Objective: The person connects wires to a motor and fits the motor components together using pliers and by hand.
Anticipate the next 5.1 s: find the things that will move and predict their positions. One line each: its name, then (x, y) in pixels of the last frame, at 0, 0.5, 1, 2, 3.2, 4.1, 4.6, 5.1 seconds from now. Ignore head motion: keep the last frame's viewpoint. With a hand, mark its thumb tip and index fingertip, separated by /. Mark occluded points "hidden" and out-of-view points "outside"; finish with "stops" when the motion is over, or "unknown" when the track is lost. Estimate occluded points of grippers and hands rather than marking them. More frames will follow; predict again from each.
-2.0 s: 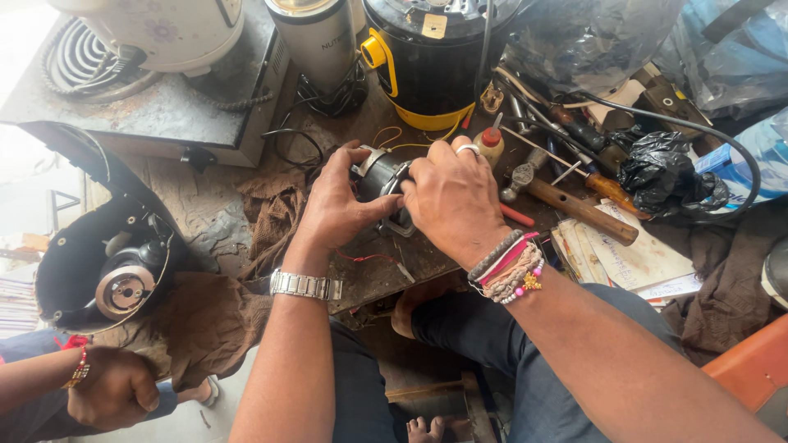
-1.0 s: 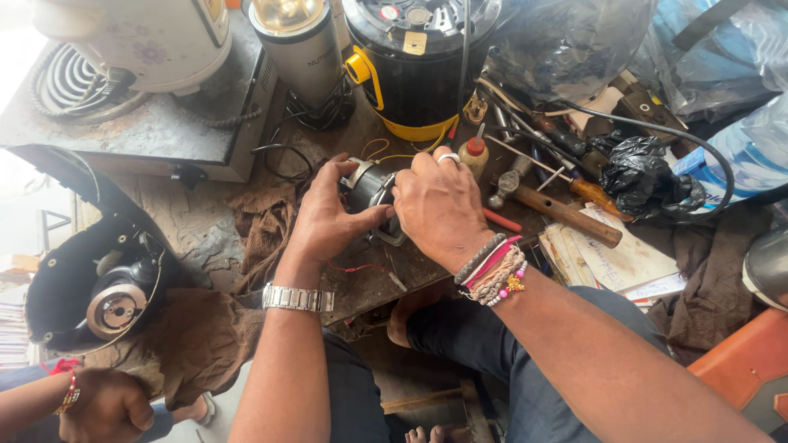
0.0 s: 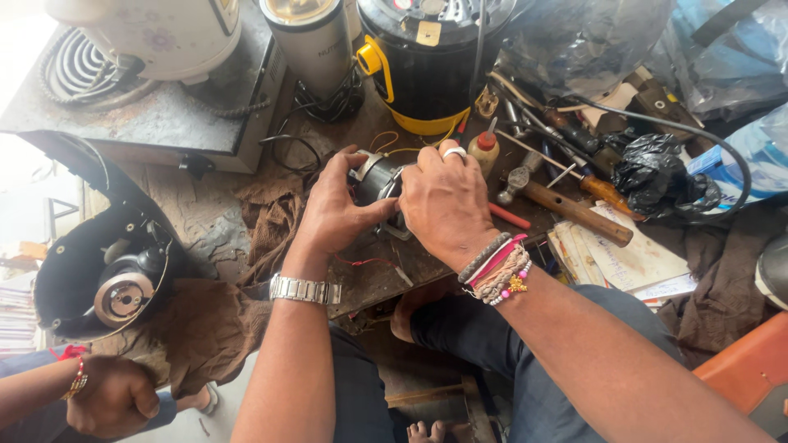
small electric motor with wires: (382, 187) (381, 187) (382, 188) (381, 207) (384, 178) (368, 198) stops
left hand: (399, 206)/(363, 153) (397, 206)/(363, 155) (400, 209)/(360, 152) (348, 127)/(332, 160) (275, 115)/(335, 132) (326, 221)/(296, 146) (405, 213)/(359, 106) (390, 196)/(356, 113)
right hand: (405, 191)/(416, 183) (404, 199)/(416, 185) (402, 186)/(412, 181) (394, 245)/(400, 212) (403, 225)/(415, 136) (400, 228)/(386, 176) (404, 217)/(405, 162) (394, 227)/(409, 180)

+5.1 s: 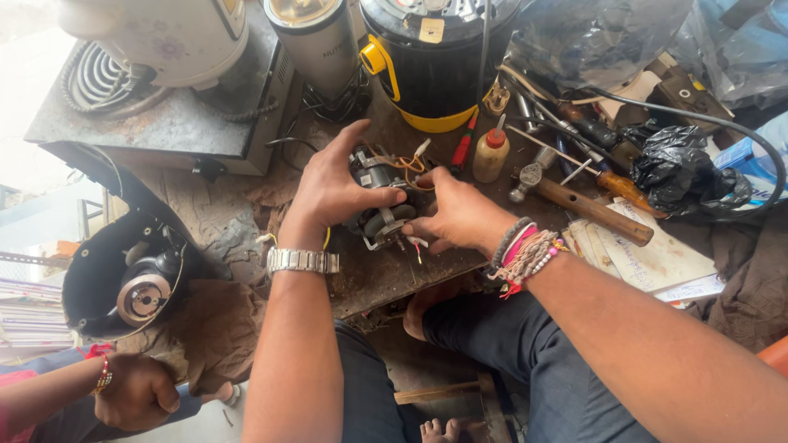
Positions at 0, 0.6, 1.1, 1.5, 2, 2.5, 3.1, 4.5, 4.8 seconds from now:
small electric motor with wires: (382, 197) (396, 180) (410, 190) (406, 188) (402, 184) (398, 183) stops
left hand: (400, 199)/(365, 116) (411, 203)/(353, 119) (425, 229)/(383, 118) (415, 226)/(362, 115) (415, 218)/(360, 120) stops
right hand: (404, 230)/(420, 182) (429, 225)/(427, 155) (441, 183)/(446, 188) (452, 158)/(450, 159) (443, 259)/(445, 193) (446, 270)/(438, 203) (446, 258)/(448, 202) (446, 261)/(440, 198) (443, 267)/(443, 198)

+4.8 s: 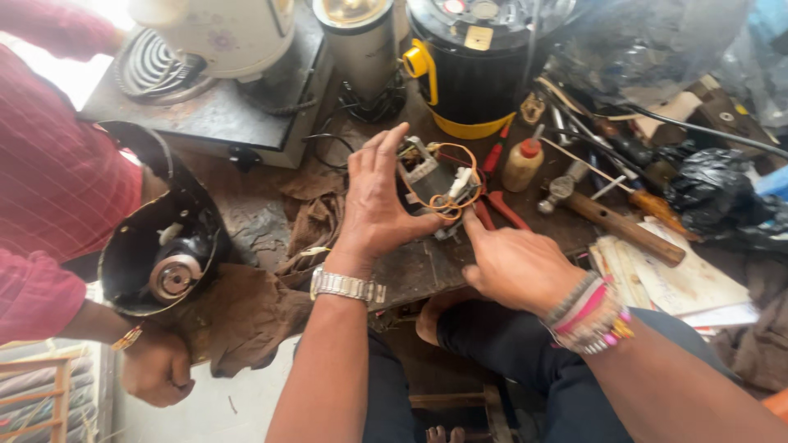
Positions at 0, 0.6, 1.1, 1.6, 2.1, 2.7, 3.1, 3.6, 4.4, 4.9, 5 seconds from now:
small electric motor with wires: (430, 185) (428, 183) (431, 185) (431, 186) (428, 184) (427, 187) (429, 185) (414, 178) stops
left hand: (442, 218)/(402, 121) (438, 216)/(399, 124) (440, 222)/(403, 126) (440, 222)/(402, 124) (439, 221)/(402, 129) (440, 223)/(405, 132) (442, 224)/(407, 132) (424, 196)/(380, 137) (392, 150)/(378, 137) (377, 146)/(405, 151) (377, 146)/(403, 152)
right hand: (471, 270)/(474, 202) (464, 215)/(460, 203) (463, 223)/(466, 217) (465, 228)/(466, 217) (459, 222)/(462, 214) (464, 226)/(462, 215) (464, 222)/(463, 214) (452, 187)/(461, 181) (471, 178)/(474, 167) (458, 188)/(468, 176) (454, 193)/(464, 180)

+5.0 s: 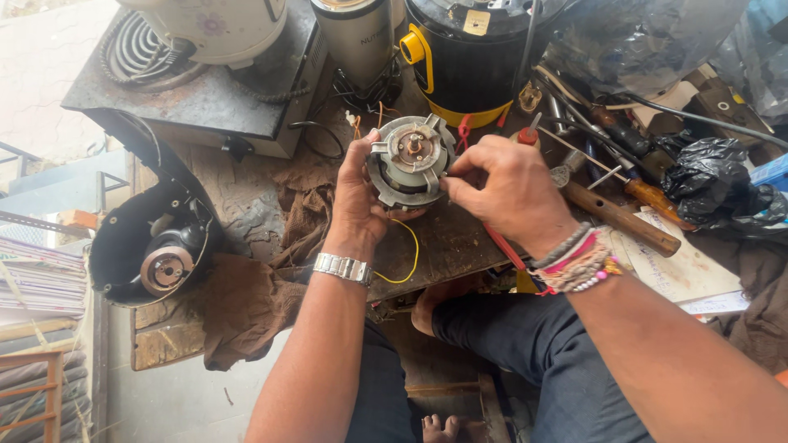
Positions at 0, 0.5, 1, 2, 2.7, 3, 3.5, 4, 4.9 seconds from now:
right hand: (449, 184)/(459, 171) (438, 183)/(436, 153) (442, 175)/(442, 147) (443, 163)/(444, 145) (445, 177)/(452, 166) (445, 176)/(445, 165) (470, 167)/(472, 156) (442, 174)/(450, 165) (443, 172)/(446, 160)

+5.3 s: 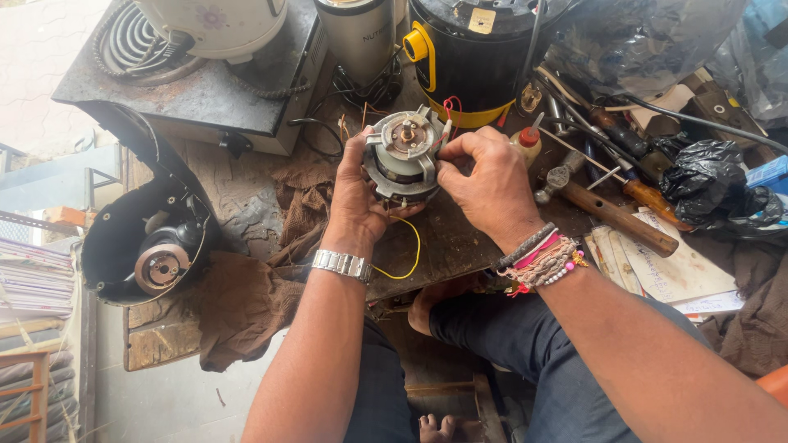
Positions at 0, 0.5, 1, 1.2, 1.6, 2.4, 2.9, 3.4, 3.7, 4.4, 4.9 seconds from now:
right hand: (439, 168)/(445, 159) (441, 169)/(444, 159) (438, 170)/(446, 158) (440, 169)/(449, 157) (438, 169)/(451, 159) (438, 171)/(448, 155) (439, 170)/(451, 159) (439, 169)/(444, 154) (436, 168)/(442, 138) (437, 170)/(445, 158) (437, 169)/(448, 158)

